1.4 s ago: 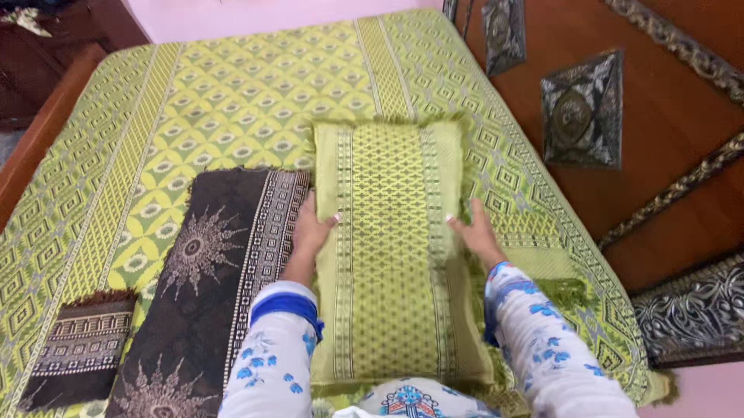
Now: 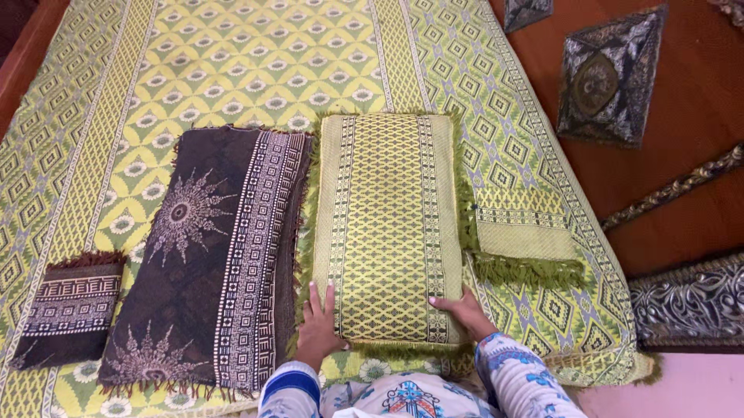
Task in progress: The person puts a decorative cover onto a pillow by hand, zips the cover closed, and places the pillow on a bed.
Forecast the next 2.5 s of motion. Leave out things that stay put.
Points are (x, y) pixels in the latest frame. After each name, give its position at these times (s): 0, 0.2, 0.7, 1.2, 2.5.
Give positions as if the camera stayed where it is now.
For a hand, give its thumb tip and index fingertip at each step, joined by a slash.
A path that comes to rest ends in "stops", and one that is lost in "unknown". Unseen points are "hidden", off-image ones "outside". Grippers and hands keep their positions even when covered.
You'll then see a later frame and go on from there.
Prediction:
green patterned fringed pillow: (387, 226) (391, 221) (398, 181) (407, 204) (445, 173)
left hand: (350, 348)/(328, 281) (356, 319)/(341, 265) (433, 310)/(433, 289) (399, 294)/(397, 250) (433, 301)/(437, 290)
right hand: (432, 298)/(449, 281) (428, 261)/(436, 240) (334, 265)/(339, 216) (423, 288)/(424, 255) (378, 236)/(392, 201)

